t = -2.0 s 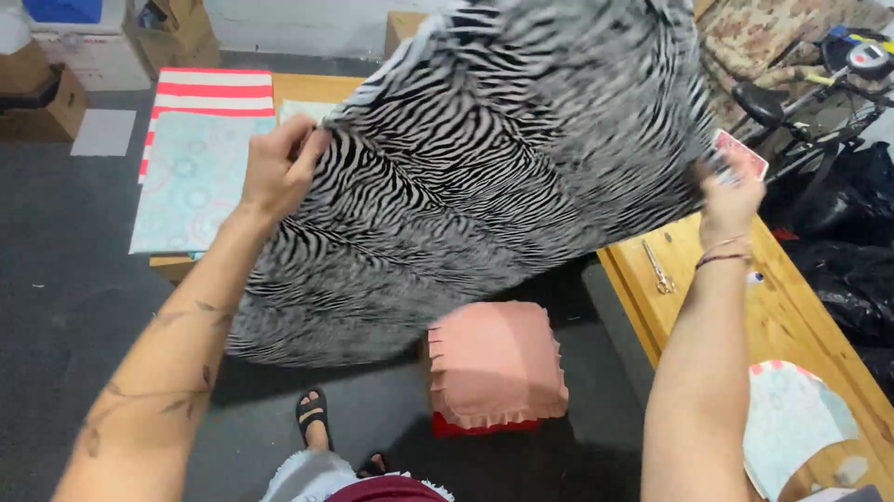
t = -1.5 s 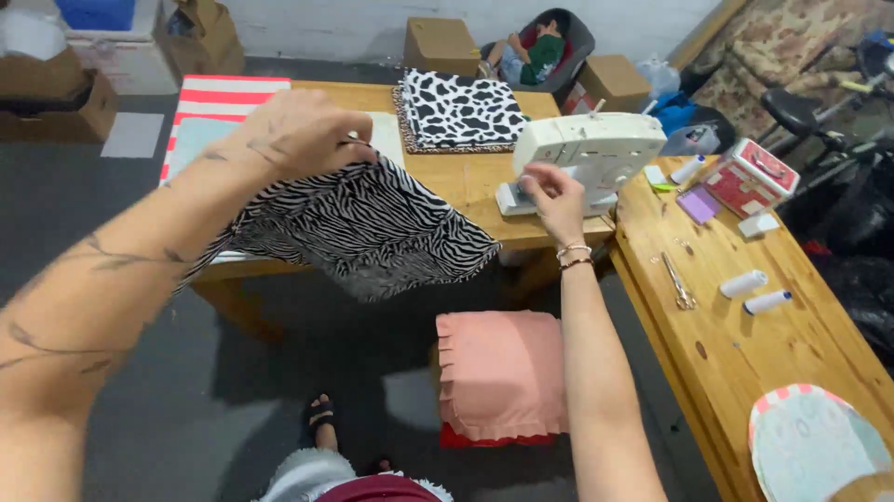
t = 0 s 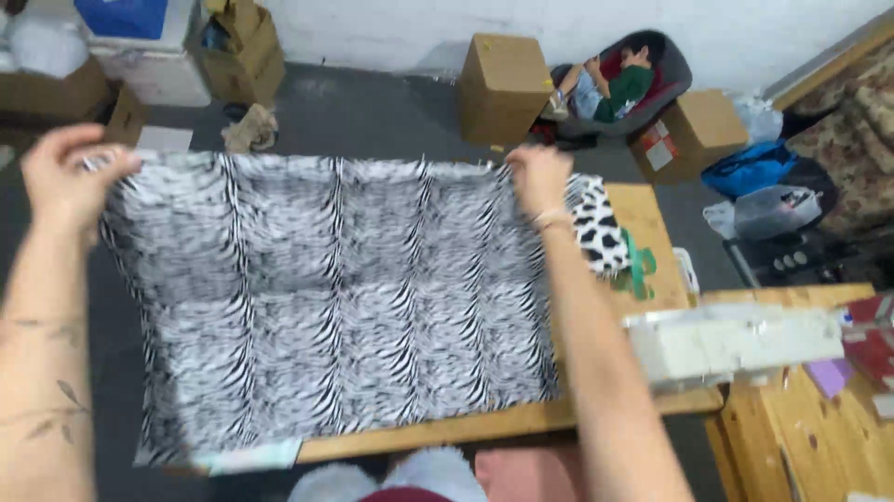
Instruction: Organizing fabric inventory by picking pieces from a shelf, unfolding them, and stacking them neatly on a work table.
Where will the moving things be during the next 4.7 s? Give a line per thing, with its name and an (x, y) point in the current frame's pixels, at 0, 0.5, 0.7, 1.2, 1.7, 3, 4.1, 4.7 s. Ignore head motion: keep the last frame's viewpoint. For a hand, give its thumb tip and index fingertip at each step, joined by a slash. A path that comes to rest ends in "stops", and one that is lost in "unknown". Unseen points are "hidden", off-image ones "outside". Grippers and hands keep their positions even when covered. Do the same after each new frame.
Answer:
zebra print fabric: (342, 300) (356, 289) (363, 277) (462, 255) (467, 284) (411, 294) (388, 316) (386, 310)
left hand: (139, 160)/(98, 136) (206, 265)/(196, 274) (243, 241)/(249, 249) (494, 272)/(496, 241) (415, 250)/(384, 235) (336, 246)/(321, 189) (308, 311)/(309, 311) (327, 327)/(326, 324)
right hand: (511, 170)/(504, 166) (391, 290)/(388, 269) (380, 297)/(381, 275) (512, 256)/(521, 242) (524, 275)/(541, 280) (518, 266)/(527, 249) (444, 216)/(440, 213) (418, 244)/(429, 226)

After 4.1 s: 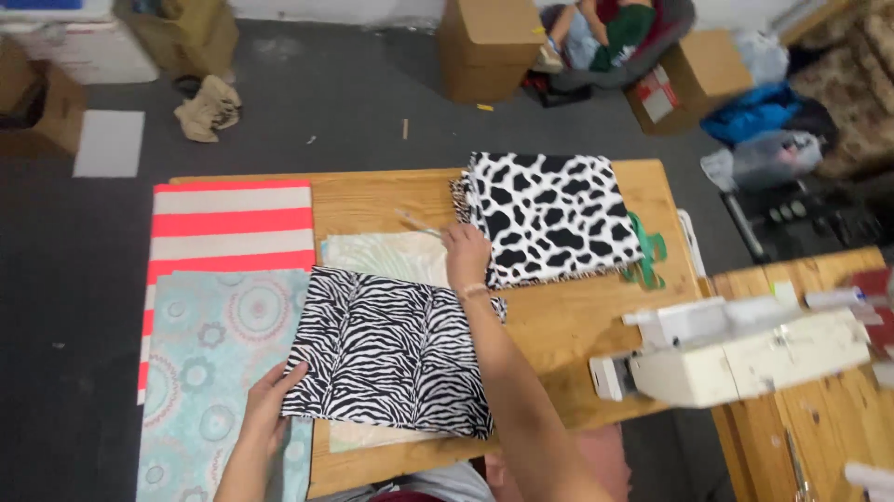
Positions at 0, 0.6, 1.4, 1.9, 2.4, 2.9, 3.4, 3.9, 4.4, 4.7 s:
zebra print fabric: (391, 351) (386, 342) (533, 389) (549, 390) (541, 411) stops
cream palm-leaf print fabric: (384, 258) (384, 258) (384, 258) (384, 258) (399, 360) (388, 378) (385, 367) (308, 360) (305, 372) (304, 373)
thin pen: (422, 224) (431, 239) (403, 226) stops
left hand: (303, 365)/(304, 358) (326, 379)/(325, 369) (470, 371)/(458, 339) (389, 443)/(360, 390) (369, 410)/(344, 382) (343, 431)/(329, 401) (328, 422)/(312, 393) (241, 421)/(229, 405) (242, 429)/(232, 416) (242, 430)/(233, 418)
right hand: (444, 233)/(439, 229) (419, 274)/(429, 249) (552, 389)/(586, 373) (507, 376)/(548, 352) (434, 400)/(453, 372) (467, 402)/(485, 376) (491, 402)/(496, 386) (444, 407)/(469, 390) (450, 397)/(468, 396) (450, 398)/(468, 397)

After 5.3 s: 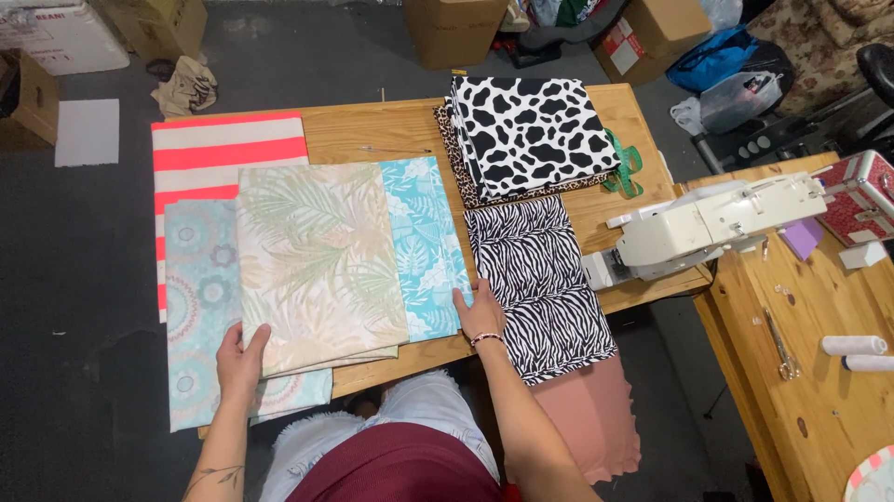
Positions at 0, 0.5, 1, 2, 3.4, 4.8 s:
cream palm-leaf print fabric: (321, 268) (321, 269) (320, 269) (319, 264) (283, 175) (283, 175)
turquoise tropical print fabric: (426, 247) (426, 247) (427, 246) (465, 251) (384, 253) (314, 288)
left hand: (269, 326)/(256, 320) (268, 325)/(257, 321) (268, 326)/(256, 322) (269, 324)/(255, 319) (352, 298)/(342, 287) (205, 356)/(210, 363)
right hand: (455, 289)/(472, 291) (456, 289)/(472, 291) (461, 301)/(468, 291) (519, 295)/(515, 272) (394, 345)/(390, 327) (482, 283)/(488, 272)

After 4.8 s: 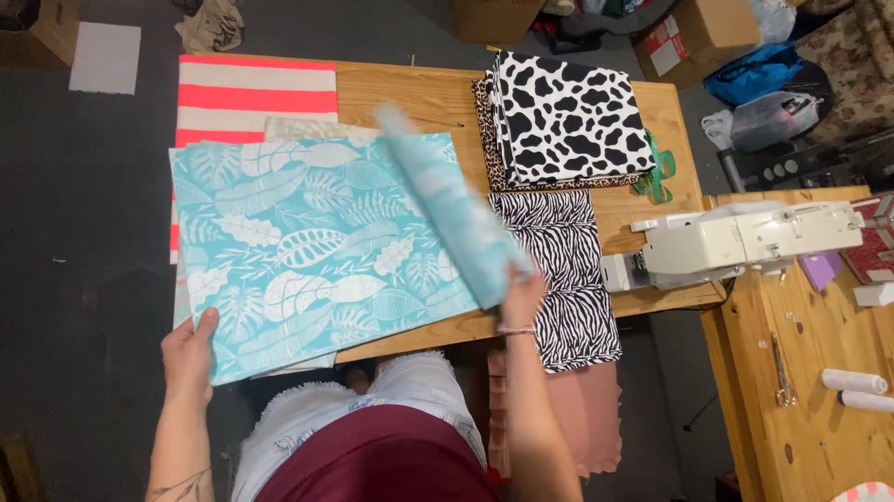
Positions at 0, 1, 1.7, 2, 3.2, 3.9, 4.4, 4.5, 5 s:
cream palm-leaf print fabric: (314, 130) (314, 130) (314, 130) (314, 130) (314, 130) (348, 248) (348, 253) (351, 255) (481, 279)
turquoise tropical print fabric: (335, 251) (332, 247) (410, 237) (413, 239) (322, 187) (255, 143) stops
pale blue circle-pattern fabric: (183, 300) (183, 300) (183, 300) (183, 300) (183, 300) (229, 325) (205, 362) (183, 394) (276, 338)
left hand: (218, 305)/(222, 313) (231, 297)/(220, 272) (382, 334)/(378, 306) (361, 306)/(350, 290) (269, 237)/(259, 233) (195, 312)/(181, 324) (136, 376)/(118, 342) (116, 416)/(81, 386) (209, 439)/(185, 378)
right hand: (505, 270)/(513, 260) (477, 295)/(478, 271) (480, 280)/(489, 272) (476, 291)/(490, 280) (389, 260)/(408, 224) (372, 229)/(401, 213) (381, 251)/(398, 249) (392, 253)/(407, 245) (518, 295)/(507, 269)

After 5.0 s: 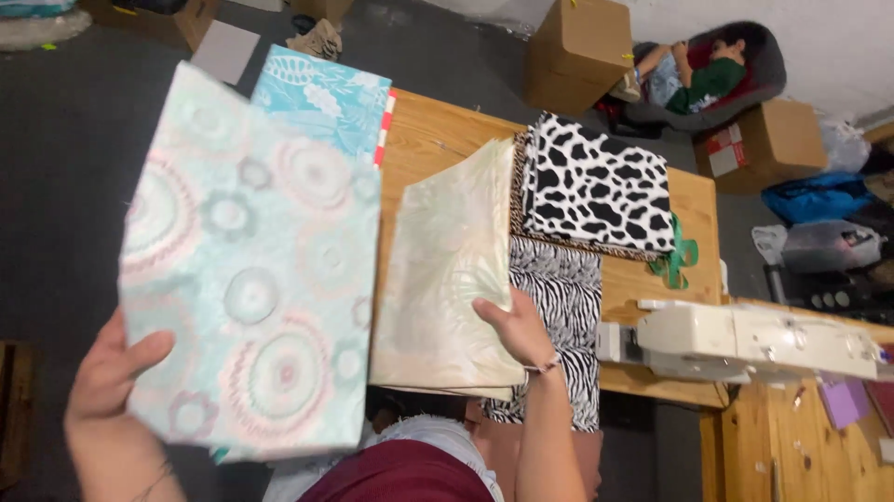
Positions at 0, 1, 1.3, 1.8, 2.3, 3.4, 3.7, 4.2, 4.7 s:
cream palm-leaf print fabric: (447, 279) (460, 282) (455, 285) (367, 269) (381, 272) (480, 273) (479, 286) (429, 300) (429, 300)
pale blue circle-pattern fabric: (251, 272) (372, 284) (372, 284) (372, 284) (372, 284) (374, 289) (334, 254) (466, 313) (560, 337)
left hand: (166, 339)/(169, 285) (467, 375)/(469, 329) (426, 332)/(427, 317) (254, 328)/(243, 322) (311, 336)/(303, 314) (365, 330)/(344, 315) (280, 322)/(272, 292) (425, 339)/(415, 332) (499, 385)/(488, 354)
right hand: (475, 301)/(477, 280) (534, 288)/(491, 278) (502, 312)/(485, 300) (473, 344)/(506, 314) (480, 341)/(498, 322) (523, 349)/(535, 321) (514, 355)/(520, 326) (533, 336)/(519, 318) (594, 373)/(614, 354)

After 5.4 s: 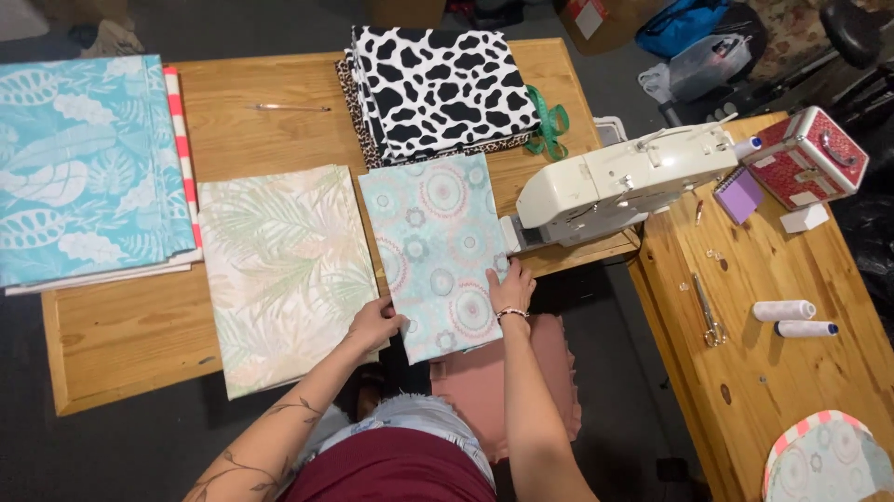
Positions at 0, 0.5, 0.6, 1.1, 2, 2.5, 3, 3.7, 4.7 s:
zebra print fabric: (421, 263) (421, 263) (474, 230) (431, 228) (265, 292) (305, 282) (296, 307) (313, 305) (390, 258)
pale blue circle-pattern fabric: (439, 255) (428, 263) (421, 261) (399, 264) (126, 313) (187, 242) (152, 220) hidden hidden
left hand: (407, 319)/(391, 298) (394, 323)/(372, 304) (394, 324)/(370, 305) (396, 313)/(373, 307) (307, 281)/(358, 272) (198, 314)/(263, 295) (151, 325)/(227, 300) (230, 265)/(310, 252) (350, 283)/(334, 275)
right hand: (488, 269)/(512, 259) (461, 295)/(478, 262) (456, 296)/(472, 260) (442, 321)/(437, 276) (391, 281)/(413, 232) (388, 226)/(403, 195) (399, 227)/(397, 190) (422, 261)/(434, 223) (445, 258)/(463, 241)

